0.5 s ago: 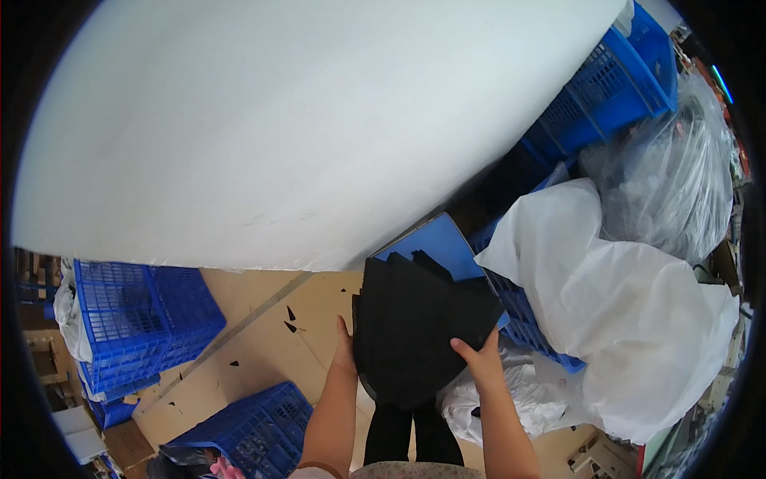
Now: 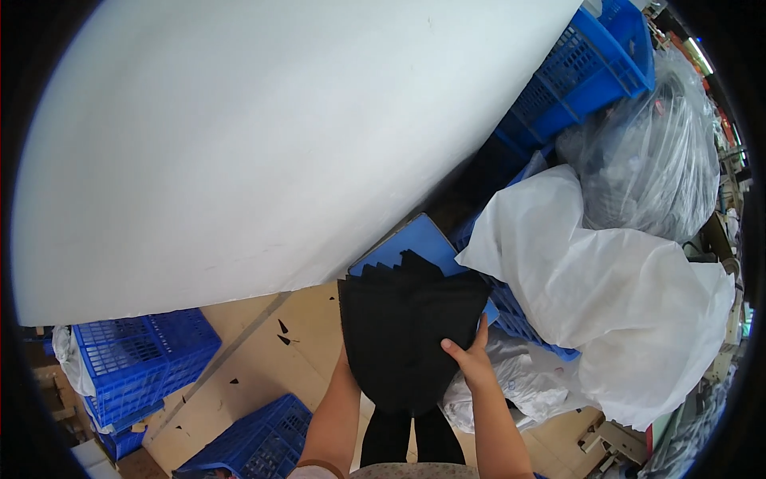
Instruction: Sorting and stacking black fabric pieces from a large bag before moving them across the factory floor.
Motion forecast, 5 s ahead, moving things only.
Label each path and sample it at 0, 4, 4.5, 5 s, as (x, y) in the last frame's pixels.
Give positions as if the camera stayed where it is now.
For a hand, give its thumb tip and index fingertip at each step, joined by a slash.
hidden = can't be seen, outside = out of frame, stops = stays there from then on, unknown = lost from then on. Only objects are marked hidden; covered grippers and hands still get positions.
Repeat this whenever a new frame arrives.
stack of black fabric pieces: (409, 333) hidden outside hidden

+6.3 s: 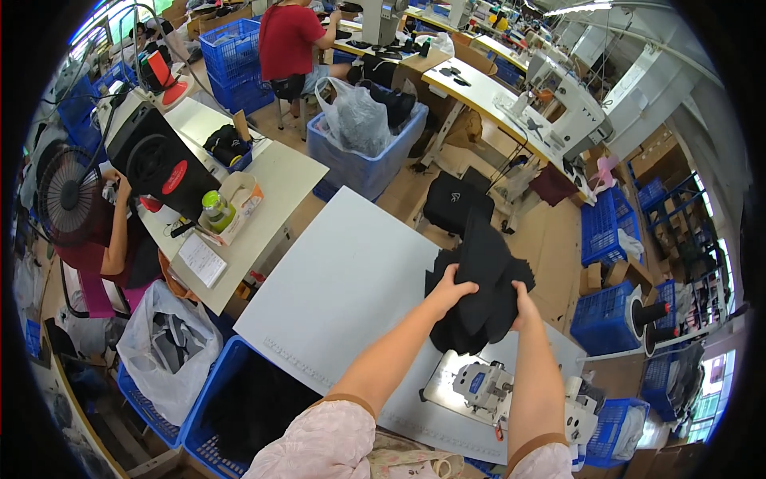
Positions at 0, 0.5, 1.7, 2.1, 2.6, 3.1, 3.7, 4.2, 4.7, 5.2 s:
smaller stack of black fabric pieces: (486, 278) (464, 244) (378, 267) stops
left hand: (478, 285)/(468, 267) (441, 254)/(430, 229) (336, 413)/(337, 415) outside (439, 467)/(430, 454) outside outside outside outside outside
right hand: (515, 277)/(497, 287) (495, 235)/(497, 243) (404, 446)/(396, 434) (437, 453)/(428, 437) (436, 449)/(431, 430) (433, 439)/(436, 421) outside (397, 472)/(396, 464) outside outside

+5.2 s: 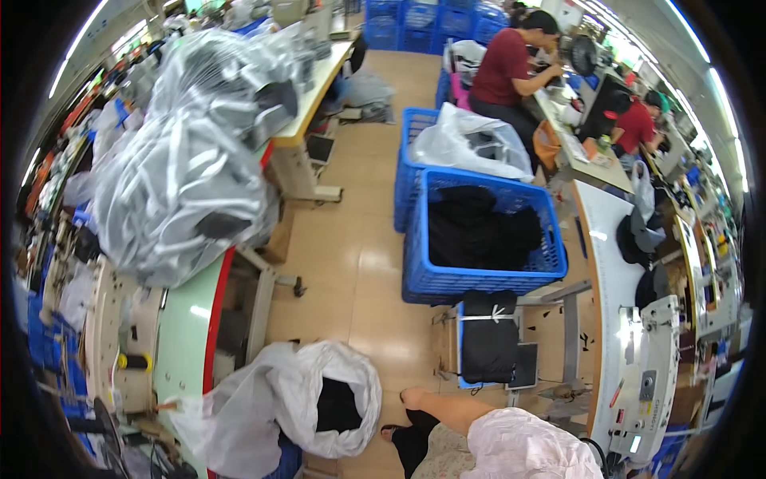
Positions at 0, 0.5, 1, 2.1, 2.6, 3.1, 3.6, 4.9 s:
left hand: outside (352, 449)/(348, 445) (353, 460)/(355, 457) (397, 440)/(396, 438) (400, 442)/(400, 441) (405, 411)/(404, 411) (393, 418)/(390, 419) (396, 429)/(395, 430)
right hand: (413, 399)/(414, 395) (425, 386)/(428, 386) (437, 385)/(439, 386) (449, 285)/(450, 258) (450, 281)/(450, 259) (452, 280)/(453, 258) stops

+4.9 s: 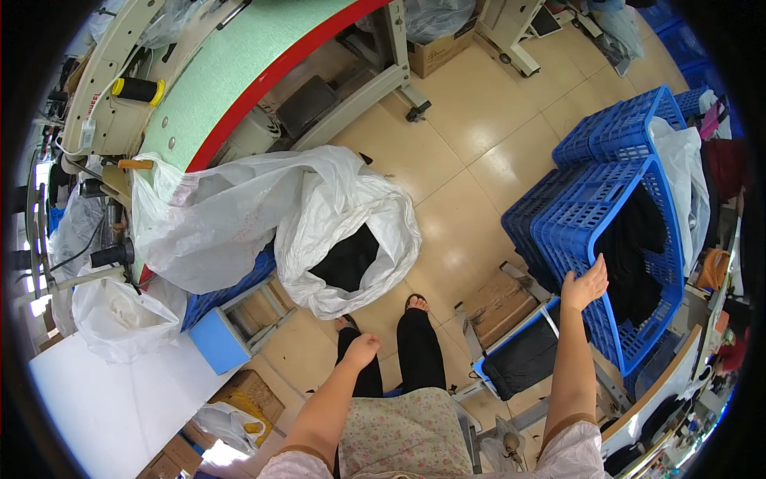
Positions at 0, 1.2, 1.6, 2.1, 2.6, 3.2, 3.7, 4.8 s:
left hand: (379, 342)/(376, 339) (342, 359)/(341, 356) (340, 357)/(340, 355) (323, 359)/(324, 357) (339, 352)/(339, 343) (307, 316)/(305, 300) (353, 333)/(350, 326) (343, 319)/(345, 310)
right hand: (577, 274)/(603, 254) (413, 376)/(424, 363) (397, 377)/(404, 362) (381, 374)/(390, 369) (415, 371)/(420, 368) (398, 360)/(399, 359) (416, 376)/(421, 368) (477, 391)/(477, 386)

